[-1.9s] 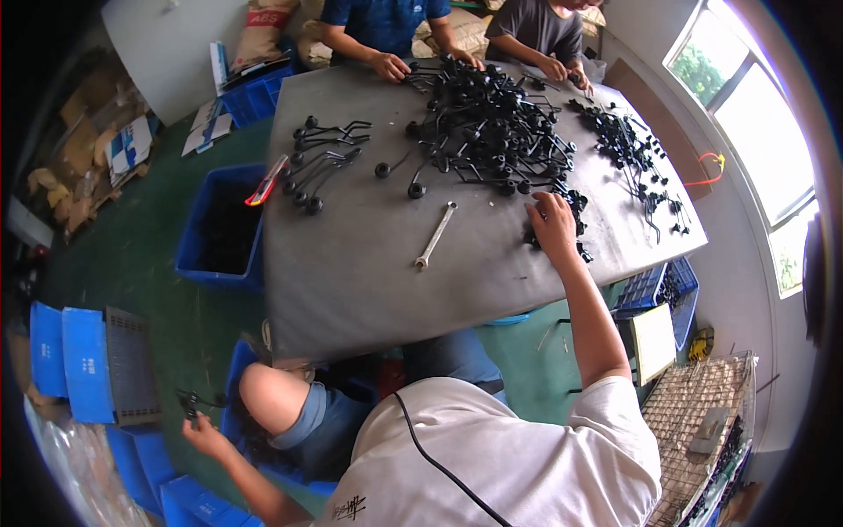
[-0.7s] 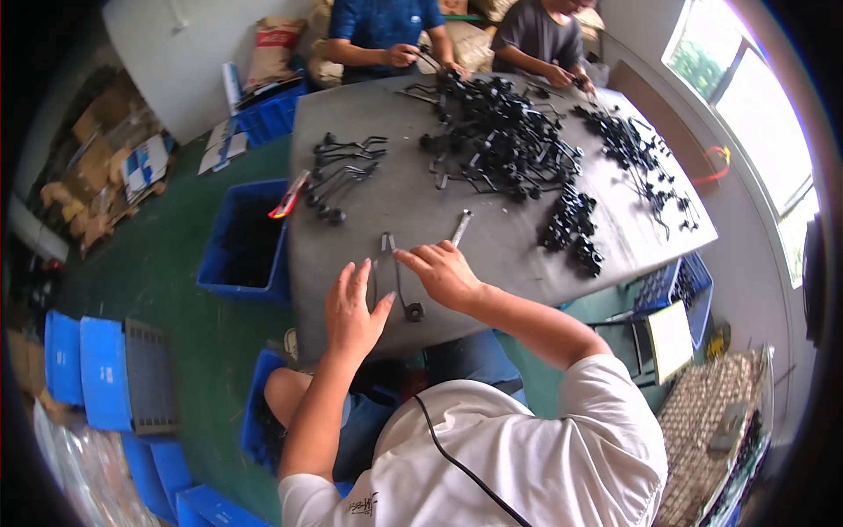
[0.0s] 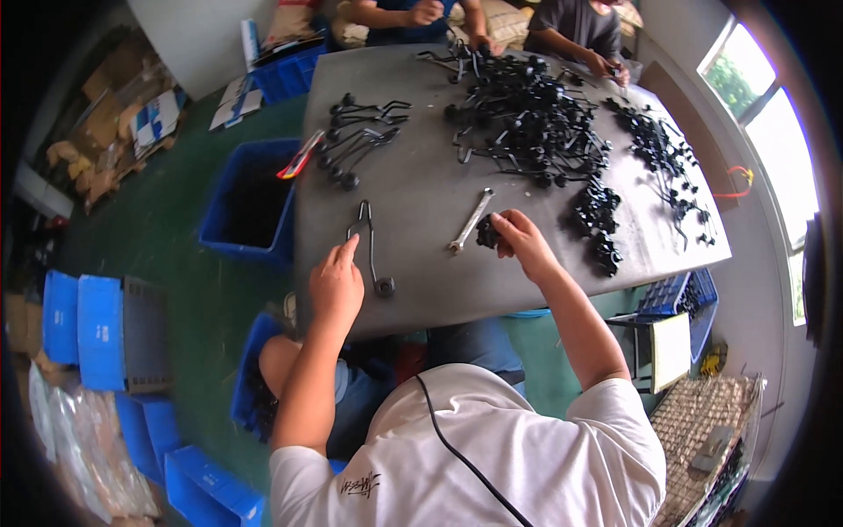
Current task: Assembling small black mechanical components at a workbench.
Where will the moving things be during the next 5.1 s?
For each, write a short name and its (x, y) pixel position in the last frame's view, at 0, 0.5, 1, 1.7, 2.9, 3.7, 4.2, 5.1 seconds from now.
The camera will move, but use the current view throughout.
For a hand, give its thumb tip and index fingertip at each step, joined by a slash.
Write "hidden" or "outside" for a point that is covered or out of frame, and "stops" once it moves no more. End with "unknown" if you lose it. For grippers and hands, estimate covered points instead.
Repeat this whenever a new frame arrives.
black V-shaped wire arm with round ends: (365, 241) (365, 241) (365, 241) (365, 241) (365, 241) (404, 249) stops
black clamp bracket with bolt: (487, 232) (438, 248) (431, 251) (451, 238) (421, 245) (410, 238) stops
left hand: (350, 264)/(354, 236) (440, 271)/(431, 235) (424, 257)/(422, 231) (438, 247)/(435, 224) (342, 262)/(319, 243) (402, 268)/(392, 254) (394, 247)/(388, 242) (404, 259)/(395, 238)
right hand: (494, 215)/(490, 225) (477, 230)/(488, 233) (446, 250)/(448, 246) (466, 237)/(466, 231) (428, 253)/(428, 224) (430, 242)/(419, 219) (423, 244)/(409, 222) (420, 248)/(411, 225)

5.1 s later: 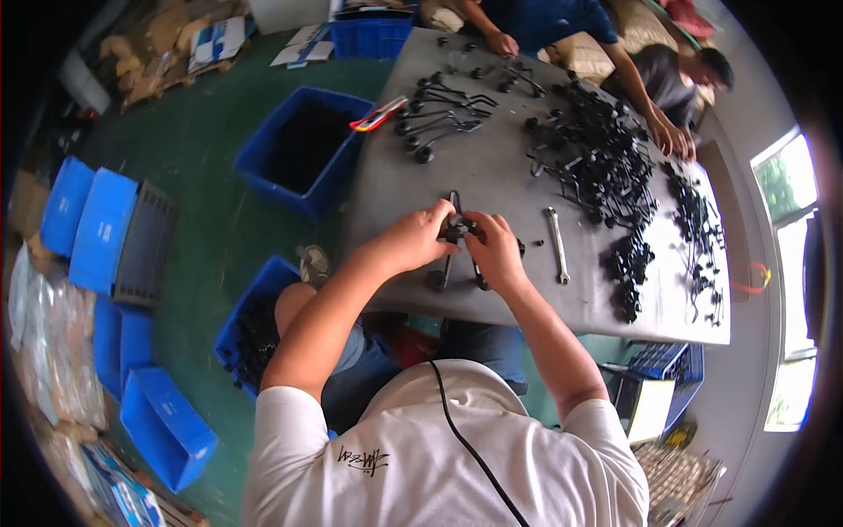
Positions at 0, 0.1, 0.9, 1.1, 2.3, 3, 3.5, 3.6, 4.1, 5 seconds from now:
black clamp bracket with bolt: (457, 229) (452, 229) (450, 228) (453, 230) (457, 228) (448, 216) (445, 214) (446, 214) (447, 214) (456, 223)
black triangular clamp plate: hidden (468, 235) (495, 230) (474, 233) (467, 230) (460, 224) (456, 222) (458, 221) (458, 221) hidden
round black cap washer: (520, 246) (520, 246) hidden hidden hidden (509, 248) (493, 256) (498, 259) (477, 242) (473, 230)
left hand: (451, 246)/(449, 223) (449, 245)/(451, 218) (450, 249)/(453, 216) (453, 249)/(454, 216) (448, 243)/(456, 209) (440, 228)/(428, 212) (440, 224)/(425, 215) (440, 223)/(425, 216) (441, 225)/(426, 222) (454, 230)/(442, 231)
right hand: (470, 240)/(467, 216) (472, 244)/(468, 219) (505, 228)/(505, 218) (477, 235)/(478, 224) (467, 231)/(473, 225) (503, 250)/(514, 240) (502, 263)/(495, 250) (503, 266)/(501, 252) (486, 262)/(493, 234) (471, 239)/(476, 222)

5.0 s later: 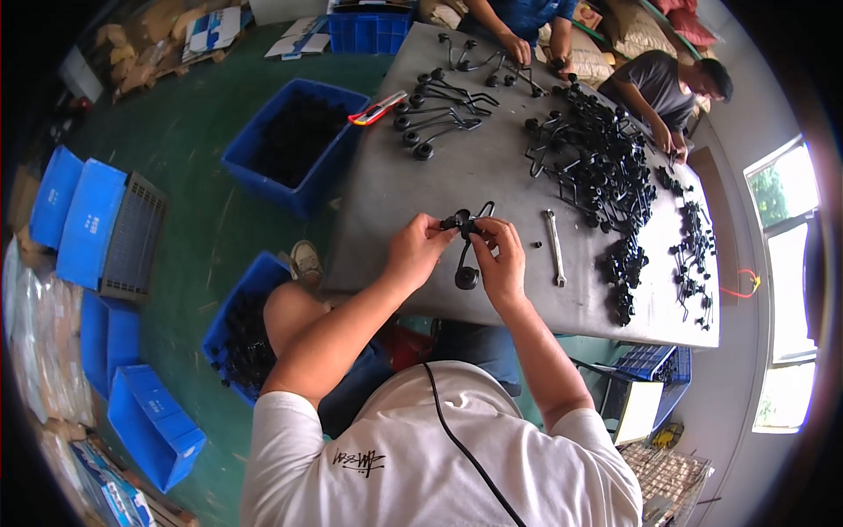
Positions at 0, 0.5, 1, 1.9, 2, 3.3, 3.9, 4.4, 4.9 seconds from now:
small black nut: (536, 244) (536, 244) (513, 237) (489, 243) (486, 239) stops
right hand: (473, 238)/(479, 221) (538, 250)/(548, 237) (501, 241)/(510, 228) (489, 254)/(492, 243) (488, 248)/(492, 236) (482, 238)/(489, 242) (493, 230)/(487, 259) (493, 229)/(492, 246) (484, 233)/(477, 253)

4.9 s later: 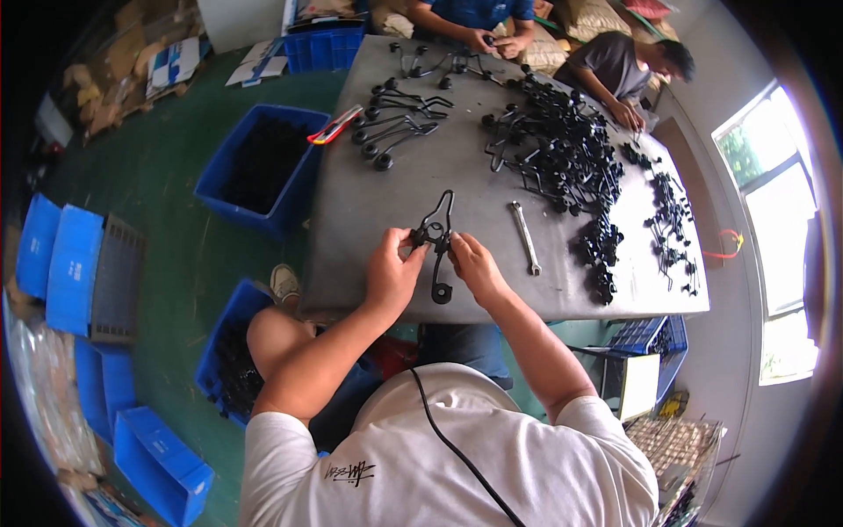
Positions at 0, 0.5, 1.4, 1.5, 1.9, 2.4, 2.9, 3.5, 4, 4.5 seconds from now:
silver combination wrench: (526, 237) (514, 240) (472, 275) (478, 254) (504, 229) (482, 208) (526, 238) stops
black V-shaped wire arm with round ends: (436, 241) (433, 237) (430, 238) (430, 237) (431, 236) (425, 235) (260, 236) hidden hidden hidden
black clamp bracket with bolt: (431, 233) (429, 230) (427, 232) (427, 232) (430, 228) (424, 228) (252, 230) hidden hidden hidden
left hand: (427, 246)/(412, 236) (420, 249)/(407, 230) (417, 254)/(407, 230) (416, 254)/(407, 231) (415, 255)/(407, 233) (409, 256)/(402, 230) (254, 247)/(233, 236) (196, 390)/(191, 399) (366, 166)/(356, 143) (391, 142)/(382, 111)
right hand: (453, 235)/(449, 255) (507, 238)/(513, 232) (464, 272)/(464, 265) (464, 254)/(469, 248) (497, 227)/(494, 229) (457, 220)/(460, 224) (516, 237)/(525, 222) (469, 260)/(467, 251) (466, 270)/(468, 258) (466, 259)/(469, 249)

